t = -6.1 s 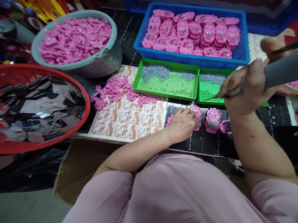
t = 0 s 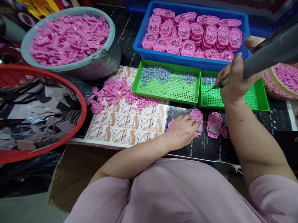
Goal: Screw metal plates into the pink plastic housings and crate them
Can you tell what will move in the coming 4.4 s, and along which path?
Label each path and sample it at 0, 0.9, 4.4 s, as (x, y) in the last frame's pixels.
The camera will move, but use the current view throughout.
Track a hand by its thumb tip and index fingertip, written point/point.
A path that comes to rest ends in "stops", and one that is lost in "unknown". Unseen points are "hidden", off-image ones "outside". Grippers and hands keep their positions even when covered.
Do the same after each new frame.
grey electric screwdriver: (261, 60) (256, 119) hidden
left hand: (198, 136)/(198, 124) (193, 131)/(198, 123) (189, 130)/(188, 126)
right hand: (240, 58)/(245, 48) (240, 104)/(236, 93) unknown

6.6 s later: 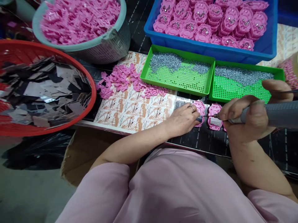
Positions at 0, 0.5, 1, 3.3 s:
grey electric screwdriver: (272, 115) (260, 115) outside hidden
left hand: (198, 121)/(196, 117) (200, 121)/(197, 117) (200, 121)/(196, 117) (203, 124)/(200, 124)
right hand: (249, 105)/(293, 79) (235, 106)/(228, 119) outside/(288, 47) unknown

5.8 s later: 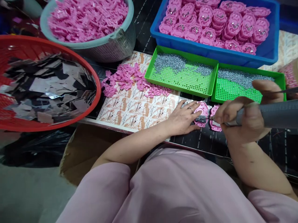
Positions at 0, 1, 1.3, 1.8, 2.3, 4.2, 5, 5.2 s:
grey electric screwdriver: (270, 115) (296, 50) outside (294, 31) (274, 107) outside hidden hidden
left hand: (199, 127)/(201, 113) (201, 127)/(201, 113) (200, 129)/(204, 115) (201, 129)/(206, 120) (202, 128)/(208, 120) (219, 136)/(227, 119) (176, 143)/(183, 130) (178, 143)/(183, 130)

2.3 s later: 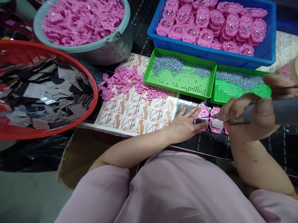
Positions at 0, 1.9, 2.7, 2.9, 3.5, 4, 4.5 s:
grey electric screwdriver: (275, 113) outside hidden hidden hidden hidden hidden
left hand: (202, 130)/(208, 122) (219, 137)/(226, 120) (176, 145)/(182, 132) (178, 146)/(183, 132) (173, 144)/(180, 134) (173, 143)/(180, 134) (175, 146)/(180, 135)
right hand: (264, 100)/(262, 82) (269, 140)/(277, 123) (183, 124)/(179, 117) (148, 104)/(153, 102) (160, 116)/(167, 115) (161, 116)/(165, 108) (153, 101)/(155, 99)

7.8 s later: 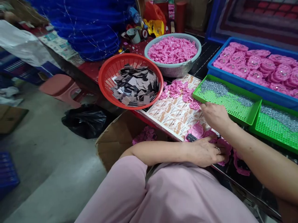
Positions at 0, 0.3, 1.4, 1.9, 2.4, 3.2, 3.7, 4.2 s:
handful of small pink plastic parts: hidden hidden hidden hidden hidden (173, 53) (182, 49) hidden
left hand: (219, 159)/(227, 158) (227, 166)/(235, 158) (241, 170)/(249, 170) (189, 94)/(189, 87) (184, 103)/(181, 93) (177, 104)/(180, 98) (176, 105)/(180, 102) (174, 101)/(177, 101)
right hand: (207, 110)/(203, 110) (239, 127)/(234, 123) (237, 143)/(242, 140) (243, 138)/(242, 136) (180, 65)/(187, 45) (168, 58)/(171, 46) (175, 45)/(178, 35) unknown

